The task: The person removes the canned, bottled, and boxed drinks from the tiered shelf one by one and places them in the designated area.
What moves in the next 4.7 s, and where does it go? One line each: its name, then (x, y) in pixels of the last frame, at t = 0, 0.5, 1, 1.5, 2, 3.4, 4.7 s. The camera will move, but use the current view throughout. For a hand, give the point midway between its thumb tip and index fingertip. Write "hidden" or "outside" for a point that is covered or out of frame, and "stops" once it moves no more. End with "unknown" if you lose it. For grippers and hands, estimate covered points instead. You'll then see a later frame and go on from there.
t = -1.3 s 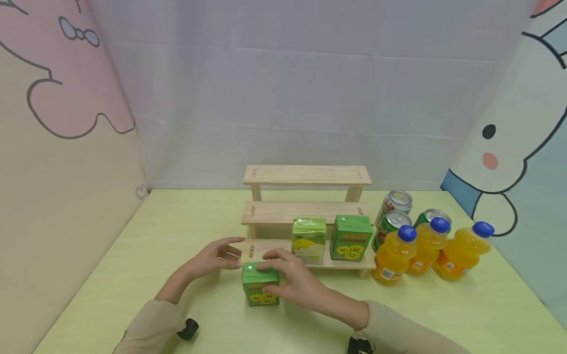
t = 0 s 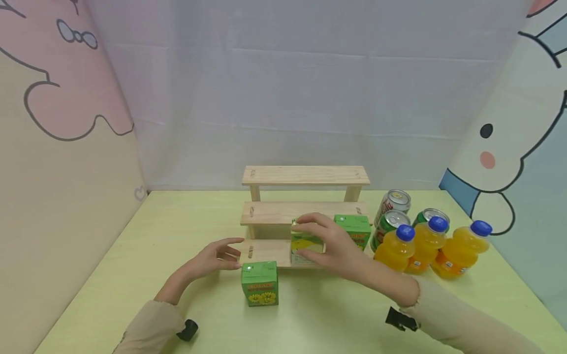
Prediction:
light green and yellow drink carton: (307, 243) (307, 242) (307, 241) (308, 241) (306, 242) (309, 250) (306, 277)
right hand: (292, 243) (304, 231) (304, 235) (303, 234) (303, 235) (307, 245) (304, 271)

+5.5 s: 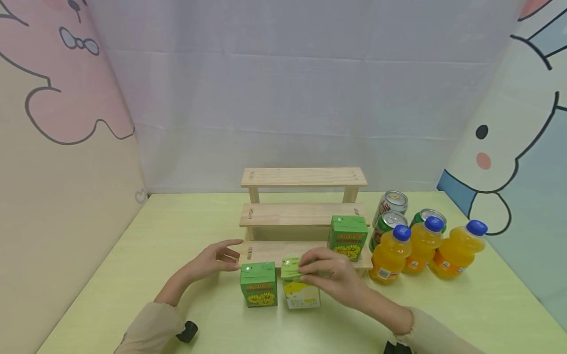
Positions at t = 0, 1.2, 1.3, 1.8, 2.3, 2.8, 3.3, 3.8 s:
right hand: (298, 278) (301, 282) (302, 282) (301, 281) (306, 275) (328, 249) (344, 230) (343, 232)

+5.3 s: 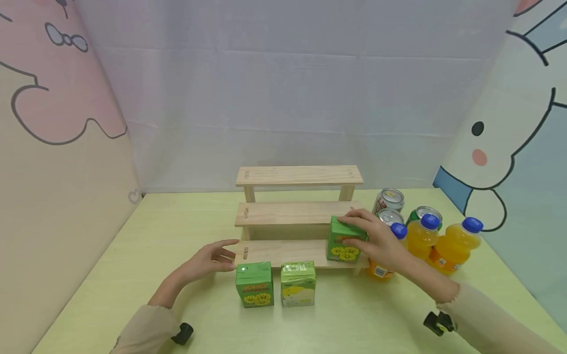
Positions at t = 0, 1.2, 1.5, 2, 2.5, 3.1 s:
green drink carton with yellow flowers: (346, 239) (355, 255) (355, 262) (351, 272) (346, 278) hidden
right hand: (340, 232) (350, 248) (349, 255) (343, 266) (338, 272) unknown

